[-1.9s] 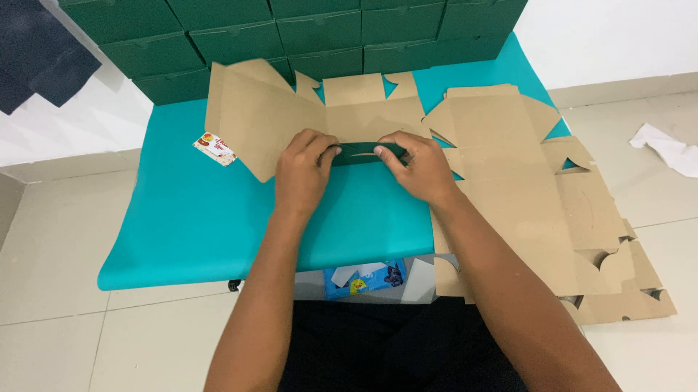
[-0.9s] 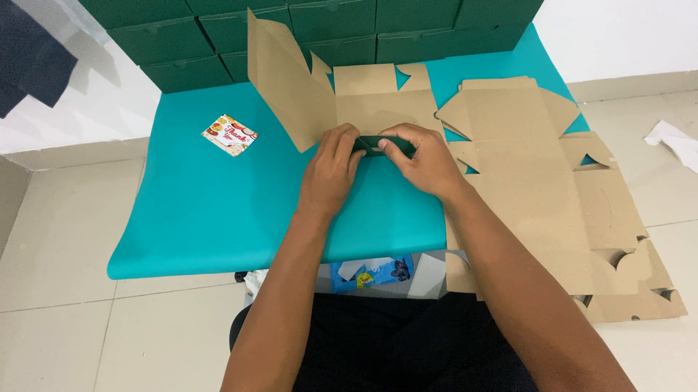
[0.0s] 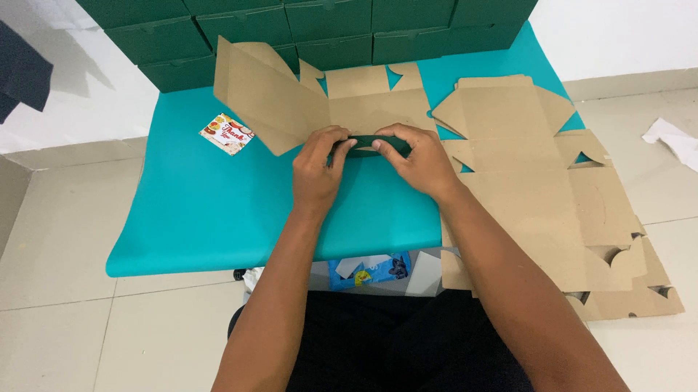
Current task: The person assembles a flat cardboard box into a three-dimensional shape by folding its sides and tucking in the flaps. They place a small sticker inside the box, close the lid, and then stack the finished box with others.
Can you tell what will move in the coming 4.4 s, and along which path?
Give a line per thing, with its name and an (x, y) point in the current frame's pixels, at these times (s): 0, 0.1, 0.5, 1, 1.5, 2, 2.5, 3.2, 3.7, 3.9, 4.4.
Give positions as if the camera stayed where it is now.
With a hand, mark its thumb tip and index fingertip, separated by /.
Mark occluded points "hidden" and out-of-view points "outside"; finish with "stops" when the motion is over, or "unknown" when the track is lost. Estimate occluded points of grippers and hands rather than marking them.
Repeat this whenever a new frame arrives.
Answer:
green and brown folding cardboard box: (345, 111) (345, 112) (351, 110) (364, 106) (363, 107) stops
left hand: (352, 140)/(348, 136) (355, 140)/(351, 137) (361, 143)/(361, 136) (372, 154)/(379, 131) (365, 151)/(368, 125) (363, 147)/(364, 129) (360, 144)/(361, 124) (358, 139)/(363, 137) (358, 140)/(361, 137) (363, 143)/(366, 141) (361, 139)/(362, 132)

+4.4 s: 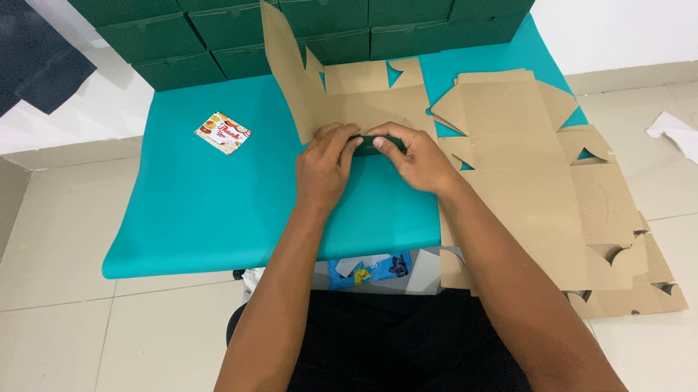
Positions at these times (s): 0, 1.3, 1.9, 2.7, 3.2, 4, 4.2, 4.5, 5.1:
left hand: (359, 137)/(359, 130) (368, 143)/(366, 143) (359, 143)/(364, 118) (356, 145)/(362, 131) (355, 151)/(366, 141) (356, 148)/(364, 142) (354, 144)/(362, 136) (357, 142)/(362, 137) (359, 143)/(360, 131)
right hand: (375, 135)/(360, 134) (374, 137)/(356, 138) (389, 145)/(385, 116) (427, 145)/(415, 145) (389, 139)/(384, 141) (380, 138)/(372, 138) (377, 135)/(368, 130) (376, 140)/(366, 136) (389, 137)/(376, 134)

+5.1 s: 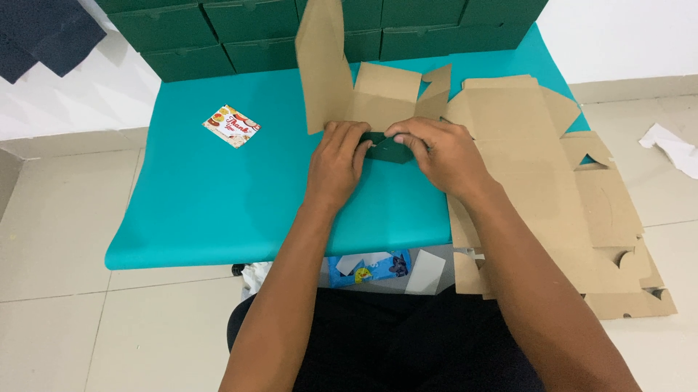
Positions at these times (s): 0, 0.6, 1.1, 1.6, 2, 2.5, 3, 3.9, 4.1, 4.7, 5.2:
left hand: (369, 141)/(371, 129) (371, 142)/(373, 131) (369, 141)/(373, 137) (369, 140)/(375, 134) (369, 138)/(374, 133) (371, 141)/(376, 135) (372, 143)/(372, 143) (371, 143)/(373, 143) (372, 141)/(374, 137) (381, 152)/(379, 134) (393, 163)/(353, 147)
right hand: (401, 135)/(388, 132) (389, 140)/(379, 138) (389, 136)/(378, 139) (397, 137)/(389, 135) (397, 135)/(388, 136) (394, 135)/(389, 140) (403, 131)/(398, 126) (389, 130)/(383, 130) (384, 134)/(379, 133) (385, 142)/(384, 139) (434, 164)/(430, 135)

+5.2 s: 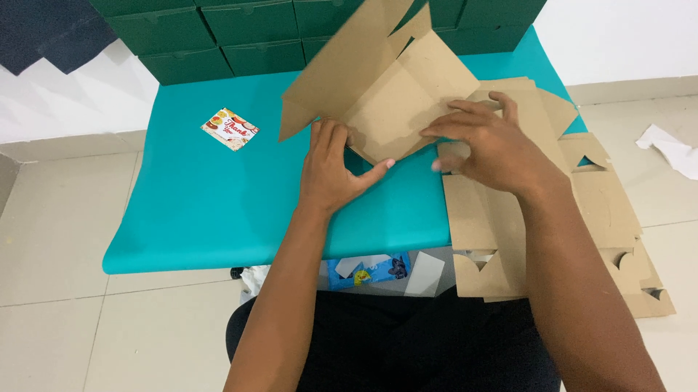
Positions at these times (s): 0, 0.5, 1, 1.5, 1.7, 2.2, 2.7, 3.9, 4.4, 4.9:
green and brown folding cardboard box: (384, 100) (395, 94) (388, 100) (383, 102) (382, 100) (388, 93) (390, 98) (399, 105) stops
left hand: (391, 165)/(352, 149) (372, 160)/(375, 123) (369, 161)/(372, 138) (353, 135)/(352, 134) (339, 129)/(341, 127) (347, 133)/(346, 133) (341, 124)/(343, 124) (363, 141)/(364, 142) (366, 144)/(369, 145) (359, 138)/(358, 136)
right hand: (433, 166)/(428, 137) (374, 148)/(366, 133) (382, 157)/(366, 147) (392, 155)/(385, 155) (393, 138)/(385, 142) (400, 118)/(395, 113) (377, 125)/(368, 131) (381, 137)/(374, 147) (381, 139)/(375, 147) (396, 141)/(383, 142)

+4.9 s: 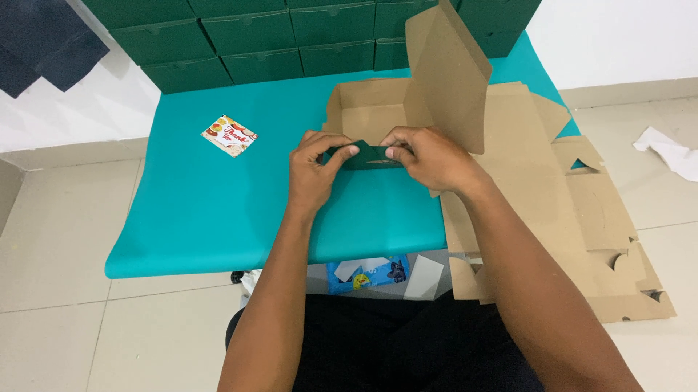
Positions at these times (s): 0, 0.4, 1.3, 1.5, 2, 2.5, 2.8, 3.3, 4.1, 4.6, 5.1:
green and brown folding cardboard box: (395, 112) (395, 113) (396, 115) (399, 116) (402, 115) (403, 113) (401, 111) (387, 107) (367, 103) (369, 114) (364, 109)
left hand: (356, 143)/(355, 142) (362, 146)/(361, 146) (362, 149)/(366, 133) (363, 152)/(371, 132) (371, 157)/(378, 134) (369, 152)/(373, 144) (368, 151)/(371, 144) (366, 148)/(367, 143) (366, 149)/(369, 140) (327, 133)/(324, 116) (230, 136)/(202, 116)
right hand: (393, 146)/(380, 147) (383, 146)/(372, 150) (449, 180)/(405, 160) (456, 181)/(428, 174) (417, 158)/(417, 161) (405, 143)/(402, 141) (400, 140)/(400, 142) (388, 149)/(379, 138) (386, 133)/(373, 128) (415, 125)/(406, 124) (394, 140)/(398, 118)

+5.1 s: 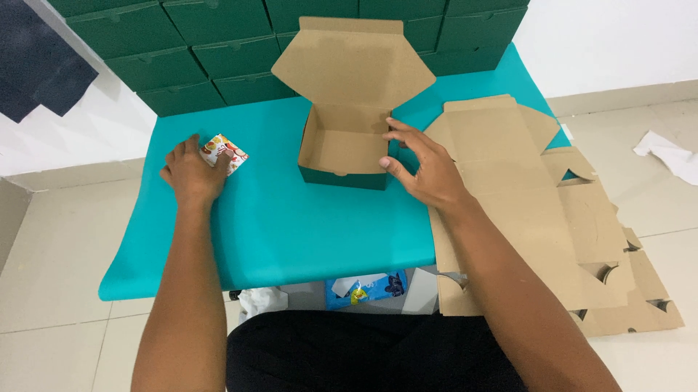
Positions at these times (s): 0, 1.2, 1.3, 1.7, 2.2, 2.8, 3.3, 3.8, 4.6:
green and brown folding cardboard box: (349, 128) (348, 131) (349, 132) (353, 129) (355, 130) (349, 130) (345, 133) (343, 135) (339, 139)
Thank You sticker: (224, 155) (225, 136) (271, 138) (355, 152) (361, 164) (352, 164) stops
left hand: (223, 156)/(196, 137) (198, 127)/(193, 129) (240, 123)/(238, 121) (335, 137)/(334, 118) (332, 143)/(328, 122) (305, 130)/(271, 100) (305, 145)/(267, 92) (302, 130)/(254, 94) (295, 135)/(292, 111)
right hand: (379, 157)/(383, 136) (382, 159)/(383, 137) (380, 157)/(384, 138) (382, 157)/(386, 139) (383, 158)/(387, 139) (392, 156)/(393, 124) (396, 122)/(420, 98) (407, 96)/(406, 85) (380, 135)/(376, 104)

